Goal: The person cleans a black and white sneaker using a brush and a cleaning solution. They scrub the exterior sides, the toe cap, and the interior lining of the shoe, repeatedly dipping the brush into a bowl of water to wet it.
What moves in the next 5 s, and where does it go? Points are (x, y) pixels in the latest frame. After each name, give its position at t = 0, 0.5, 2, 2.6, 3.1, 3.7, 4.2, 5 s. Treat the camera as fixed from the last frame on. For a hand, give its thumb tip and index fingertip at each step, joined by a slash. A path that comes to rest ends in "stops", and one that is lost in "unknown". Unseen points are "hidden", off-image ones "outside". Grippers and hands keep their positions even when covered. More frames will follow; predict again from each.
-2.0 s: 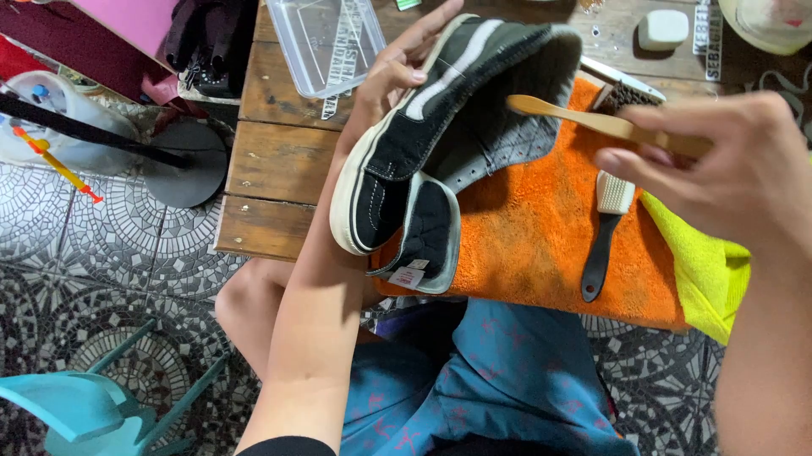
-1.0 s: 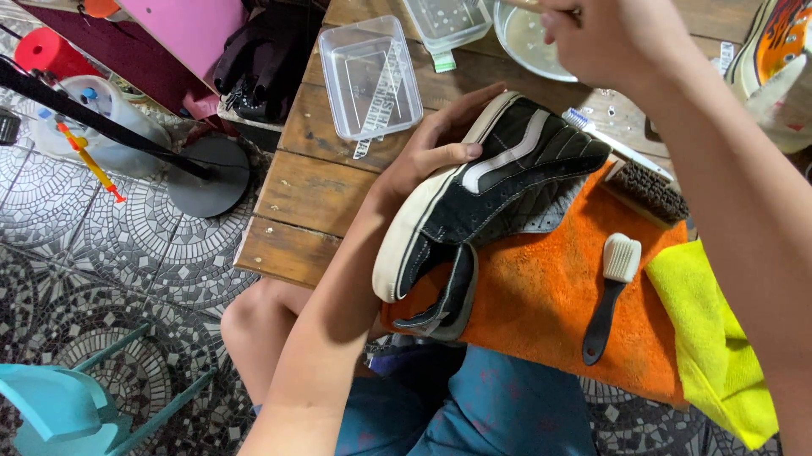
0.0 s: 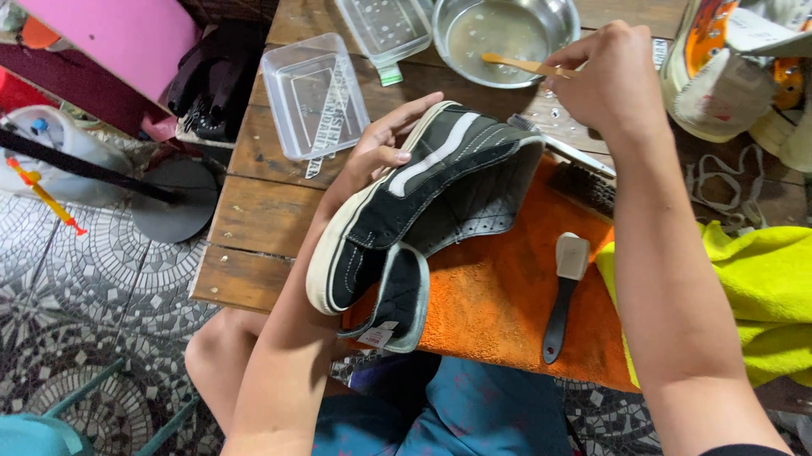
bamboo toothbrush: (543, 70) (549, 67) (560, 68) (567, 55) (621, 102) (506, 205) (488, 204) (464, 238)
right hand: (556, 73)/(548, 59) (561, 73)/(553, 69) (570, 69)/(572, 69) (579, 56)/(587, 59) (651, 97)/(637, 136) (518, 212)/(528, 216) (500, 217)/(508, 220) (499, 248)/(512, 261)

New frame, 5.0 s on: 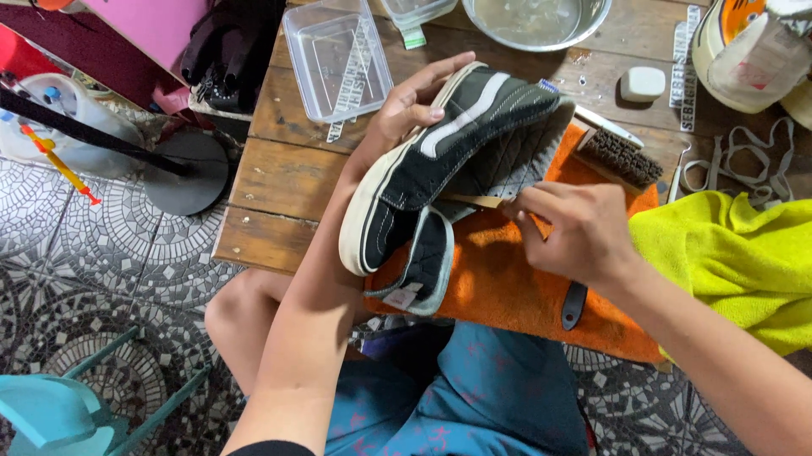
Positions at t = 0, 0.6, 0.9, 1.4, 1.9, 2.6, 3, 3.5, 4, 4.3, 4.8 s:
bamboo toothbrush: (488, 201) (510, 185) (492, 198) (536, 141) (535, 155) (516, 170) (539, 152) (517, 169) (569, 146) (569, 150) (583, 138)
right hand: (523, 212)/(536, 225) (539, 189)/(533, 200) (524, 201)/(532, 214) (561, 142)/(553, 144) (561, 160)/(567, 183) (543, 178)/(544, 184) (550, 151)/(567, 157) (548, 184)/(554, 191) (589, 147)/(601, 165) (589, 156)/(579, 160) (585, 135)/(598, 146)

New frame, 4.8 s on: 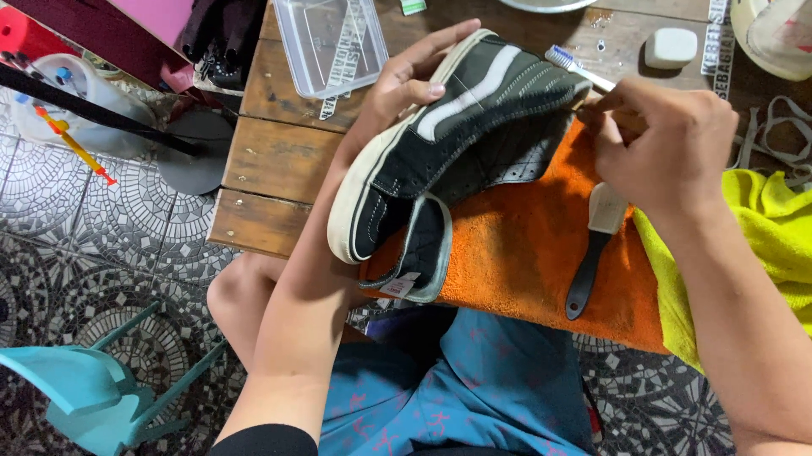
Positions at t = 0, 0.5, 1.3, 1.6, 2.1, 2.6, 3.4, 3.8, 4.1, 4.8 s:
bamboo toothbrush: (596, 113) (561, 134) (538, 149) (544, 146) (588, 94) (570, 117) (528, 166) (588, 127) (531, 158) (530, 131)
right hand: (599, 110)/(613, 121) (590, 138)/(586, 153) (566, 162)/(578, 184) (568, 160)/(579, 181) (602, 119)/(631, 130) (605, 126)/(622, 154) (564, 179)/(551, 176) (605, 131)/(587, 126) (566, 162)/(550, 167) (549, 136)/(559, 135)

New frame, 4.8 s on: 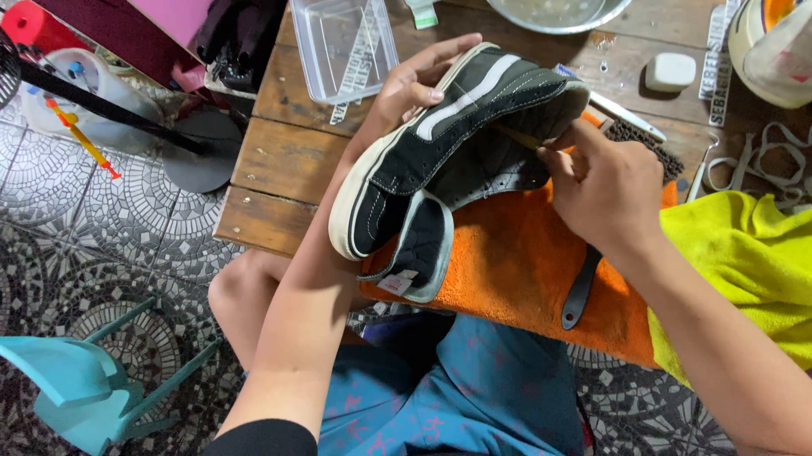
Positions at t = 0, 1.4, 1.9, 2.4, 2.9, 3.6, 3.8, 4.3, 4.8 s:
black and white high-top sneaker: (448, 144) (444, 146) (444, 148) (453, 152) (459, 150) (465, 145) (462, 145) (469, 152) (477, 159)
bamboo toothbrush: (533, 143) (484, 141) (515, 140) (547, 160) (593, 115) (650, 98) (708, 96) (770, 36) (778, 36)
left hand: (442, 98)/(479, 37) (430, 94)/(469, 36) (428, 90)/(468, 33) (447, 101)/(476, 43) (452, 104)/(492, 38) (451, 95)/(490, 35) (451, 98)/(491, 36) (466, 96)/(498, 34) (530, 177)/(484, 16)
right hand: (551, 150)/(560, 149) (494, 200)/(494, 172) (534, 167)/(530, 161) (570, 162)/(568, 162) (585, 103)/(617, 110) (618, 90)/(667, 95) (745, 91)/(767, 95) (789, 39)/(807, 60) (792, 32)/(808, 59)

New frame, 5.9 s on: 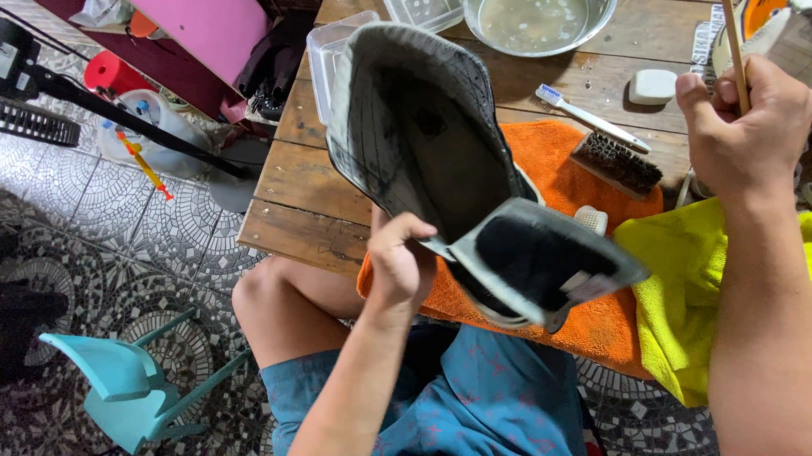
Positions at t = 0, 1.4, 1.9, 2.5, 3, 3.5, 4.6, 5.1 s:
black and white high-top sneaker: (450, 171) (416, 168) (401, 177) (395, 210) (402, 167) (451, 148) (439, 166) (449, 174)
bamboo toothbrush: (736, 57) (634, 68) (641, 66) (682, 60) (695, 48) (676, 51) (625, 96) (627, 90)
left hand: (429, 228)/(412, 196) (292, 242)/(350, 149) (326, 228)/(308, 151) (345, 232)/(336, 182) (360, 204)/(330, 156) (398, 176)/(386, 127) (383, 170)/(376, 128) (385, 174)/(380, 138)
right hand: (685, 79)/(726, 109) (607, 120)/(667, 137) (617, 114)/(654, 129) (649, 92)/(686, 115) (661, 89)/(701, 117) (655, 92)/(698, 122) (636, 106)/(640, 99) (655, 108)/(641, 114)

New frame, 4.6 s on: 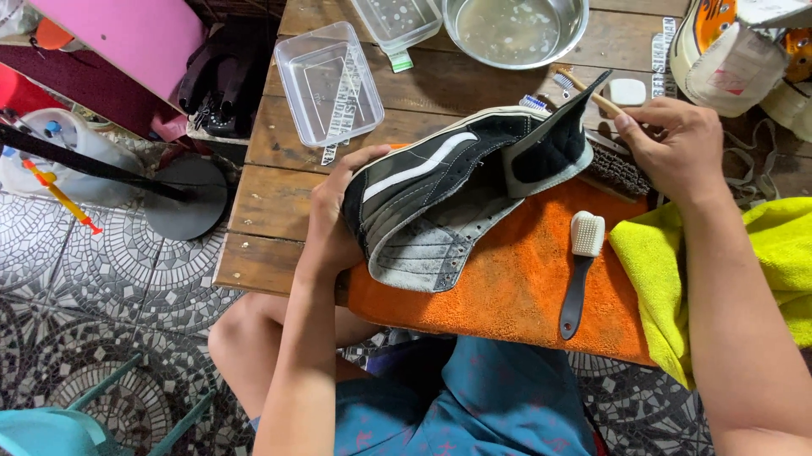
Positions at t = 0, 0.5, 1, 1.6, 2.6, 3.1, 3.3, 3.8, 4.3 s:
black and white high-top sneaker: (454, 187) (462, 194) (465, 199) (468, 199) (457, 200) (449, 194) stops
bamboo toothbrush: (606, 105) (608, 100) (610, 106) (640, 81) (567, 51) (631, 58) (619, 137) (628, 146) (628, 146)
wooden block brush with dark bristles: (615, 167) (615, 167) (615, 167) (615, 167) (615, 167) (615, 167) (615, 167) (630, 170) (599, 4)
left hand: (395, 195)/(383, 151) (396, 199)/(386, 160) (391, 197)/(387, 182) (393, 196)/(389, 164) (389, 192)/(381, 153) (383, 197)/(373, 173) (383, 193)/(377, 172) (385, 195)/(373, 167) (381, 190)/(374, 155)
right hand: (617, 114)/(618, 107) (633, 115)/(621, 121) (635, 118)/(622, 114) (659, 92)/(649, 89) (579, 51)/(577, 45) (649, 65)/(643, 74) (645, 144)/(642, 137) (637, 194)/(648, 155) outside

